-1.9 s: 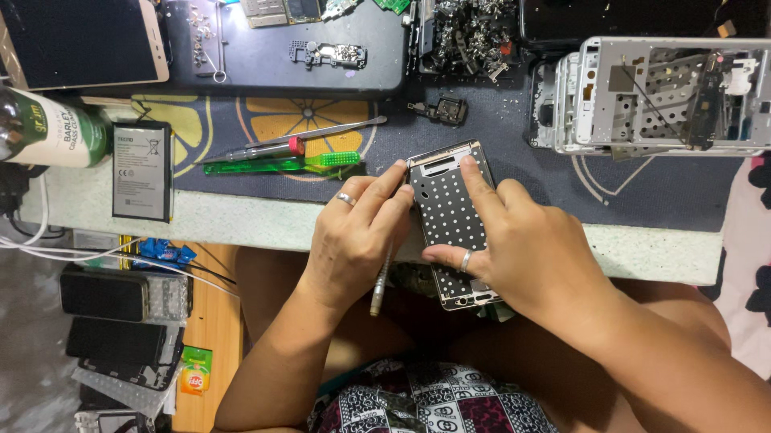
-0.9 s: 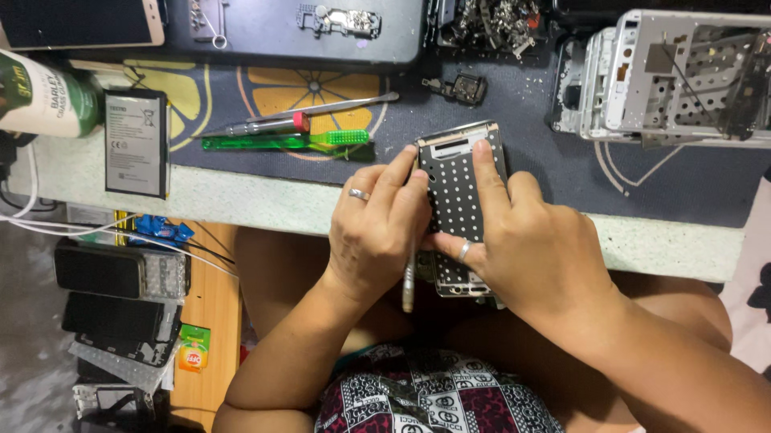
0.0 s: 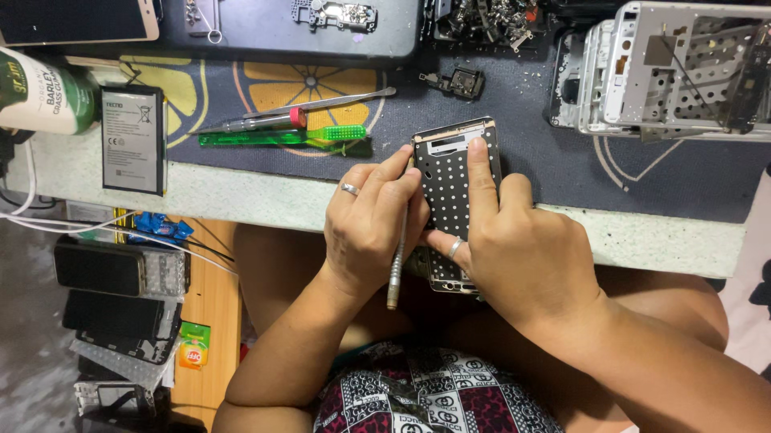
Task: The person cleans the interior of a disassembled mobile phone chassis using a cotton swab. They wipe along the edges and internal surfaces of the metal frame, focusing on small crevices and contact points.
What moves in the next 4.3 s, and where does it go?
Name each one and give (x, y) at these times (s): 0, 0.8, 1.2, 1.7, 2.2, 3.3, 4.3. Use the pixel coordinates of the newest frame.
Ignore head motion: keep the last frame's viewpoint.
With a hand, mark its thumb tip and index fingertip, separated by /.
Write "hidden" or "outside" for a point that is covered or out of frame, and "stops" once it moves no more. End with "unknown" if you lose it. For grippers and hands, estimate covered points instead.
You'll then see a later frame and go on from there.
silver craft knife: (401, 235) (405, 235) (402, 235) (404, 236) (404, 233) (392, 222) (364, 210)
left hand: (417, 181)/(411, 169) (419, 183)/(412, 169) (420, 185)/(414, 172) (420, 189)/(416, 175) (419, 178)/(411, 171) (409, 183)/(416, 164) (401, 176)/(405, 167)

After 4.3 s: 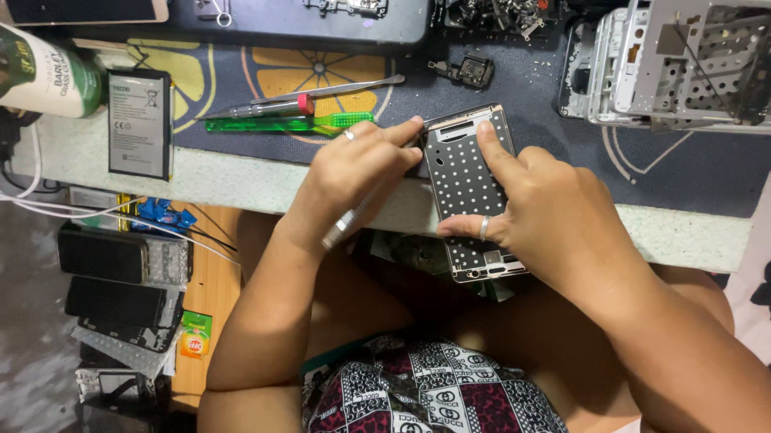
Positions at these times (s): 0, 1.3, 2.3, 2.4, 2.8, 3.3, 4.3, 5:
silver craft knife: (370, 198) (372, 198) (340, 192) (347, 195) (386, 218) (398, 217) (366, 206) (367, 204)
left hand: (408, 165)/(411, 156) (406, 164)/(412, 151) (395, 147)/(394, 139) (396, 151)/(389, 144) (403, 181)/(405, 161) (409, 173)/(409, 158) (403, 157)/(398, 156) (406, 154)/(392, 160)
right hand: (447, 234)/(483, 130) (443, 235)/(487, 132) (448, 232)/(479, 125) (441, 226)/(483, 122) (444, 224)/(478, 114) (440, 226)/(484, 121) stops

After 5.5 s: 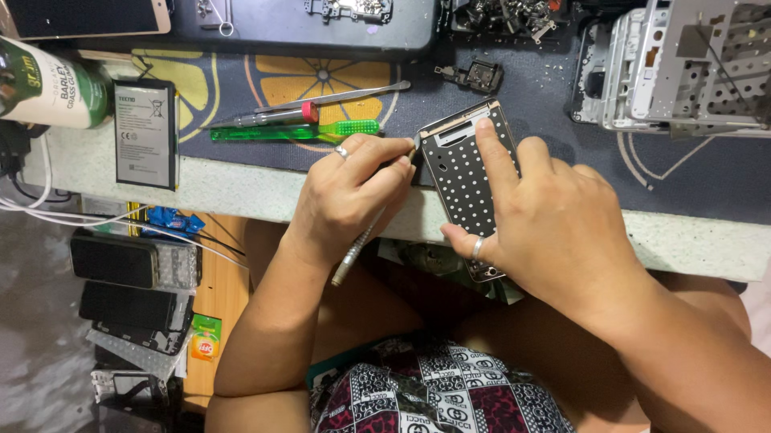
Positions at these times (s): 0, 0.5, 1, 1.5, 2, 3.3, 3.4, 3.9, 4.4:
perforated black phone chassis: (484, 190) (500, 169) (495, 163) stops
silver craft knife: (375, 216) (380, 237) (378, 240) (395, 248) (378, 240) (366, 236) (370, 230) (366, 237) (370, 230)
left hand: (406, 166)/(403, 166) (403, 193)/(403, 183) (396, 190)/(393, 189) (405, 199)/(402, 186) (398, 187)/(394, 186) (397, 190)/(390, 186) (398, 186)/(392, 183) (401, 190)/(394, 187) (403, 182)/(397, 181)
right hand: (450, 233)/(490, 120) (485, 215)/(465, 126) (450, 198)/(426, 151) (448, 203)/(429, 157) (453, 198)/(428, 153) (463, 204)/(432, 161) stops

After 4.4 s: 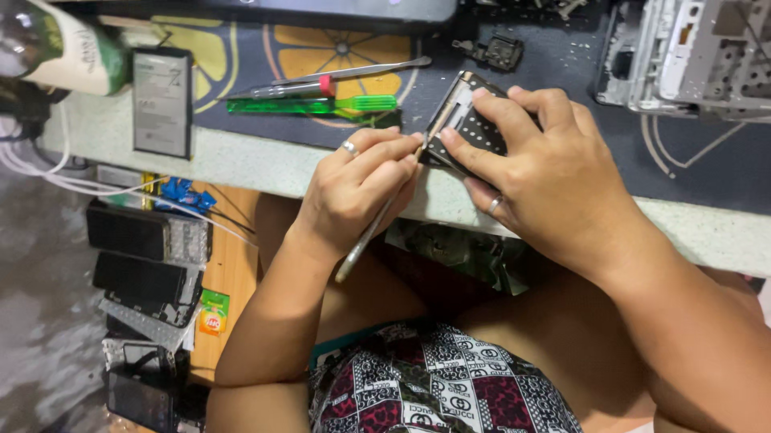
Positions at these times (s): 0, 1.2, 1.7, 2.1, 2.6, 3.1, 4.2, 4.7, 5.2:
perforated black phone chassis: (514, 146) (530, 144) (523, 143) (521, 147) (513, 141) stops
silver craft knife: (382, 212) hidden hidden (305, 68) stops
flat metal spudger: (354, 72) (370, 54) (362, 64) (253, 64) (312, 172) (367, 221) (393, 214) stops
left hand: (417, 164)/(411, 161) (385, 61)/(395, 41) (394, 63)/(380, 59) (310, 13)/(298, 4) (348, 146)/(335, 138) (396, 182)/(396, 174) (414, 175)/(413, 163) stops
right hand: (475, 185)/(451, 142) (488, 176)/(439, 132) (480, 178)/(431, 135) (484, 179)/(429, 134) (476, 175)/(434, 132) (473, 177)/(436, 132) stops

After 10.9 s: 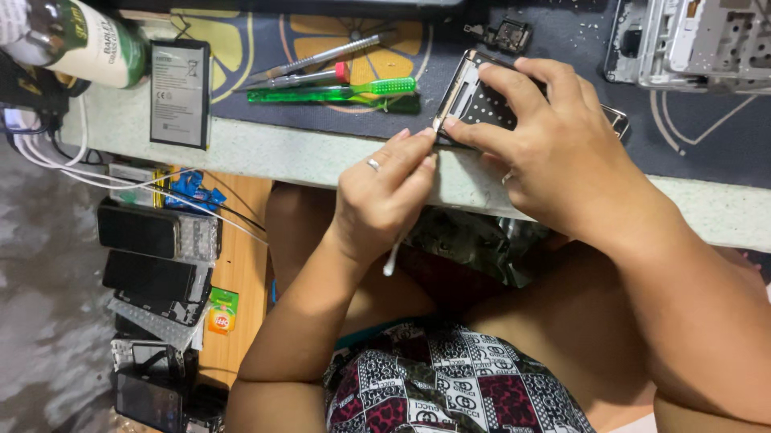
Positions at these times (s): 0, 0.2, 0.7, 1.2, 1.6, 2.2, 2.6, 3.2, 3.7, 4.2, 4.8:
perforated black phone chassis: (530, 113) (528, 113) (528, 114) (528, 113) (529, 112) (536, 108) (538, 109) (544, 114) (547, 107) (543, 110) (535, 108)
flat metal spudger: (411, 202) (409, 200) (406, 197) (401, 200) (399, 193) (408, 201) (408, 201) (417, 207) (419, 201) (412, 202) (395, 189)
left hand: (428, 169)/(427, 161) (427, 164)/(433, 151) (425, 155)/(427, 151) (428, 156)/(425, 156) (429, 150)/(418, 154) (433, 153)/(425, 163) (435, 149)/(427, 162) (443, 144)/(437, 157) (444, 142)/(437, 153) (436, 145)/(430, 155) (432, 142)/(420, 150)
right hand: (495, 159)/(452, 127) (496, 162)/(453, 126) (496, 161)/(453, 128) (494, 160)/(452, 127) (496, 162)/(453, 127) (496, 159)/(456, 125) (497, 155)/(457, 125) (514, 163)/(464, 125) (516, 161)/(462, 119) (512, 160)/(461, 121) (508, 158)/(456, 121)

